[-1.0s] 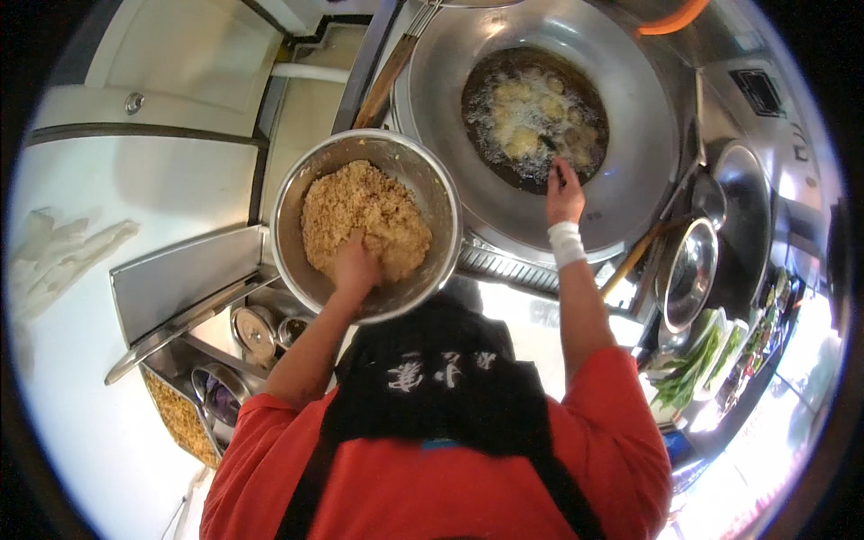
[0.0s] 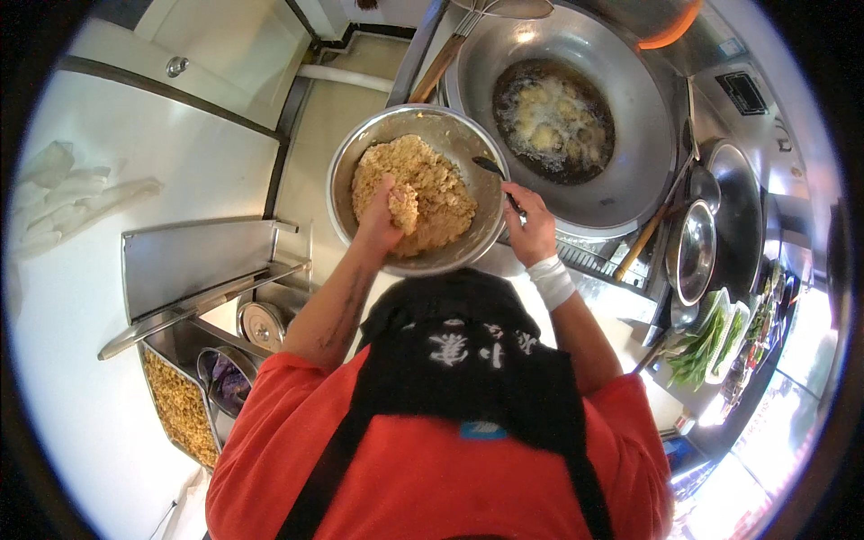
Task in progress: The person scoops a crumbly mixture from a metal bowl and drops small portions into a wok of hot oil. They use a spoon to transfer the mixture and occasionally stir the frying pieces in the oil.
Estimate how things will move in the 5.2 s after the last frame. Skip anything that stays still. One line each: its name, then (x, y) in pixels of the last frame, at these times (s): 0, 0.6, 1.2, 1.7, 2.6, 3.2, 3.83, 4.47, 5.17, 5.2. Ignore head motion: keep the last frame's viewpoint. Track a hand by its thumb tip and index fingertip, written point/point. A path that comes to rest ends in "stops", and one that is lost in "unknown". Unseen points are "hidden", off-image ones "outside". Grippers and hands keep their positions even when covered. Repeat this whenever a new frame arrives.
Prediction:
small black spoon: (502, 181) (482, 182) (453, 197) (453, 203) (572, 164) (570, 193) (562, 192) (541, 180) (515, 179) (512, 180)
left hand: (391, 176)/(409, 177) (404, 176)/(423, 177) (424, 203)/(411, 195) (412, 216)/(403, 209) (423, 238)/(396, 201) (425, 232)/(414, 208) (394, 183)/(415, 186) (404, 186)/(412, 187) (395, 182)/(409, 177) (398, 184)/(410, 177)
right hand: (508, 203)/(509, 184) (487, 204)/(486, 183) (466, 208)/(463, 195) (492, 197)/(478, 196) (570, 169)/(573, 161) (568, 201)/(572, 190) (560, 198)/(563, 185) (543, 194)/(545, 179) (523, 198)/(525, 180) (519, 198)/(521, 181)

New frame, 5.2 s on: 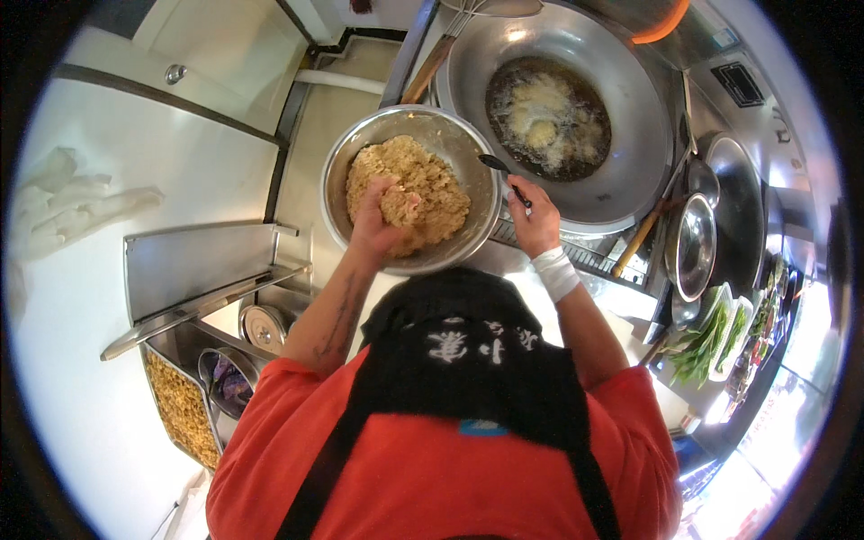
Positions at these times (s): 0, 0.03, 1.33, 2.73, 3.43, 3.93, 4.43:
small black spoon: (505, 175) (502, 176) (540, 132) (560, 188) (544, 165) (545, 170) (537, 166)
left hand: (387, 182)/(400, 176) (389, 183)/(402, 177) (412, 211)/(396, 197) (418, 194)/(416, 179) (393, 178)/(406, 175) (381, 175)/(407, 171) (389, 176)/(403, 171)
right hand: (513, 194)/(515, 177) (509, 195)/(511, 177) (578, 142)/(565, 138) (559, 191)/(560, 179) (548, 178)/(551, 167) (548, 178)/(550, 166) (539, 177)/(541, 165)

